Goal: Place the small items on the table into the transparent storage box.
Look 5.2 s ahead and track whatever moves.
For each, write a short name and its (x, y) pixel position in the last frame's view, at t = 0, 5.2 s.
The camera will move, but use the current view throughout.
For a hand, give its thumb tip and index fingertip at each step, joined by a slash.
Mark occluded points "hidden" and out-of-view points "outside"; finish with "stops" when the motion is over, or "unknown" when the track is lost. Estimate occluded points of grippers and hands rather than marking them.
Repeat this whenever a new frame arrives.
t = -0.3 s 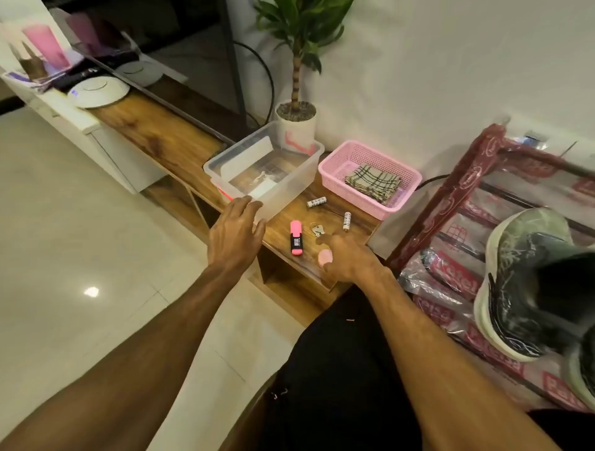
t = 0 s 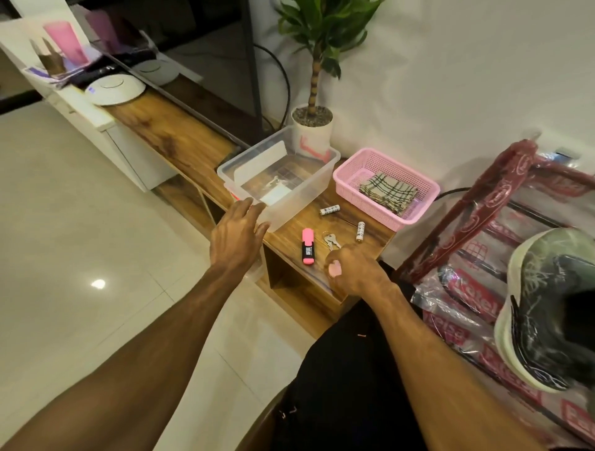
right hand: (331, 274)/(327, 258) (336, 211)/(333, 205)

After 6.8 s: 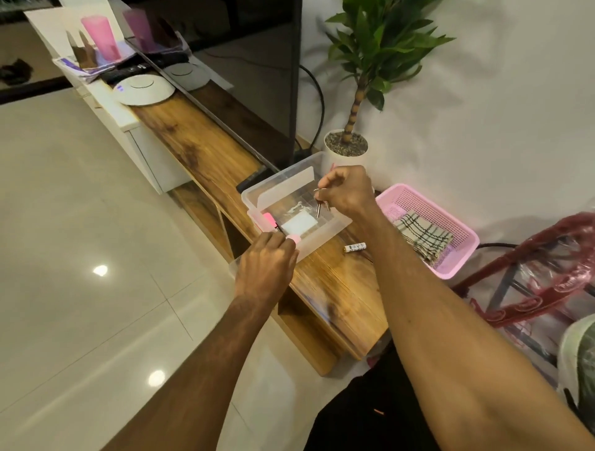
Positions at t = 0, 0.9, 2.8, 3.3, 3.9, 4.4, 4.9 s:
bunch of keys: (320, 204) (298, 225) stops
white battery: hidden hidden (341, 185) (326, 203) (310, 221) stops
left hand: (295, 263)/(288, 249) (295, 266)/(288, 252) (300, 255)/(292, 241) (298, 255)/(291, 242) (298, 260)/(291, 247) (304, 247)/(295, 233) (305, 248)/(296, 231)
right hand: (317, 195)/(319, 189) (307, 199)/(301, 201) (340, 192)/(338, 188) unknown

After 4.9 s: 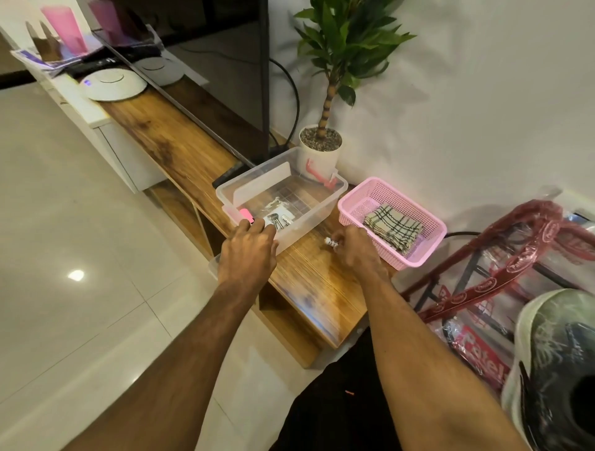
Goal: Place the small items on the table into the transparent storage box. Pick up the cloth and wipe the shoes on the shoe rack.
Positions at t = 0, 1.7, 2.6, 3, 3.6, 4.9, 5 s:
white battery: (331, 243) (297, 213) stops
checked cloth: (393, 227) (393, 227) (393, 227) (393, 227) (393, 227) (410, 198) (419, 191)
left hand: (279, 241)/(270, 225) (270, 270)/(269, 242) (295, 267)/(294, 237) (357, 280)/(368, 251) (377, 276)/(391, 241) (384, 267)/(394, 240) (387, 267)/(397, 236)
right hand: (340, 243)/(336, 237) (305, 186)/(310, 173) (379, 264)/(370, 260) (404, 282)/(395, 275) (406, 252)/(400, 237) (409, 204)/(416, 204) (413, 191)/(418, 195)

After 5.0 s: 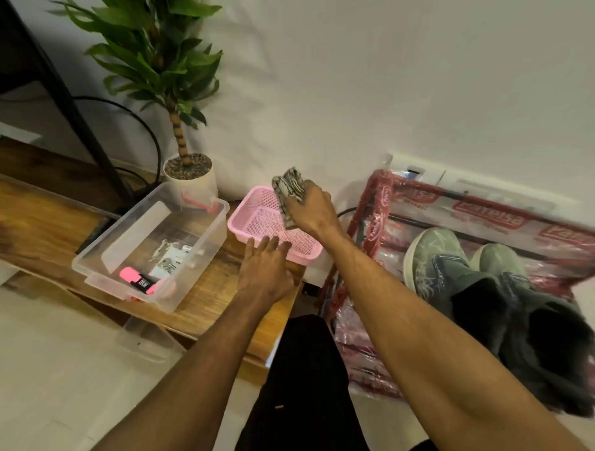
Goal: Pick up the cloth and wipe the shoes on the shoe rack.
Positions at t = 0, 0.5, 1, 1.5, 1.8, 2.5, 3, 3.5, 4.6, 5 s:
checked cloth: (289, 192) (366, 140) outside outside outside outside outside outside outside outside
grey sneaker: (456, 293) (456, 293) (456, 293) (449, 317) (451, 318) (451, 327) (434, 318) (450, 328) (516, 355) (516, 355)
grey sneaker: (530, 321) (530, 321) (530, 321) (530, 321) (530, 321) (530, 321) (530, 321) (530, 321) (515, 338) (510, 330)
left hand: (288, 270)/(288, 238) (292, 217)/(295, 195) (484, 285)/(520, 242) (484, 300)/(525, 296) (488, 295)/(498, 293) (475, 284)/(478, 273) (440, 276)/(444, 263) (452, 281)/(455, 271) (565, 327)/(582, 318) (528, 312)/(551, 311)
right hand: (283, 194)/(291, 194) (368, 133)/(370, 131) outside outside outside (586, 264)/outside outside outside outside outside

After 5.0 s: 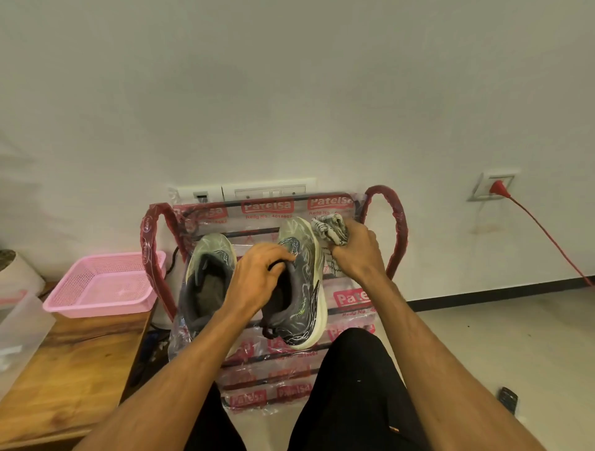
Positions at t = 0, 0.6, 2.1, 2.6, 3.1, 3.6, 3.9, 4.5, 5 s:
checked cloth: (331, 234) (306, 255) (303, 278) (304, 281) (306, 281) (309, 278) (308, 286) (304, 286) (330, 262)
grey sneaker: (297, 284) (289, 306) (293, 311) (291, 312) (291, 309) (291, 309) (290, 309) (288, 308) (286, 305)
left hand: (283, 265)/(293, 257) (288, 288)/(294, 280) (286, 301)/(287, 300) (286, 304)/(289, 300) (282, 301)/(284, 298) (287, 297)/(295, 285) (280, 299)/(285, 295) (274, 297)/(280, 292) (272, 294)/(277, 291)
right hand: (328, 241)/(326, 231) (320, 271)/(299, 249) (310, 285)/(297, 268) (316, 292)/(299, 271) (320, 295)/(302, 270) (319, 293)/(302, 281) (320, 297)/(307, 276) (317, 295)/(305, 281) (343, 271)/(329, 254)

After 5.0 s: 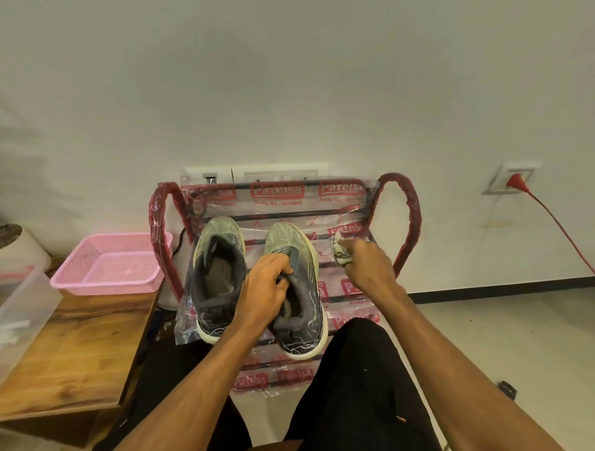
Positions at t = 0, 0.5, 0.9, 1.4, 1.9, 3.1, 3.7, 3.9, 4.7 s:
checked cloth: (341, 250) (306, 269) (304, 266) (306, 275) (325, 261) (307, 274) (301, 265) (310, 281) (308, 262)
grey sneaker: (296, 291) (297, 293) (294, 292) (294, 292) (296, 294) (292, 290) (290, 288) (293, 291) (292, 277)
left hand: (282, 280)/(287, 277) (279, 284)/(283, 276) (277, 289)/(284, 281) (280, 285)/(294, 270) (310, 289)/(305, 263) (325, 304)/(299, 277) (318, 297)/(298, 274) (314, 300)/(298, 276) (315, 305)/(294, 266)
right hand: (354, 260)/(340, 242) (318, 284)/(300, 254) (318, 277)/(301, 255) (314, 283)/(297, 262) (336, 273)/(316, 261) (313, 280)/(303, 259) (307, 282)/(302, 260) (324, 288)/(309, 273) (319, 271)/(304, 253)

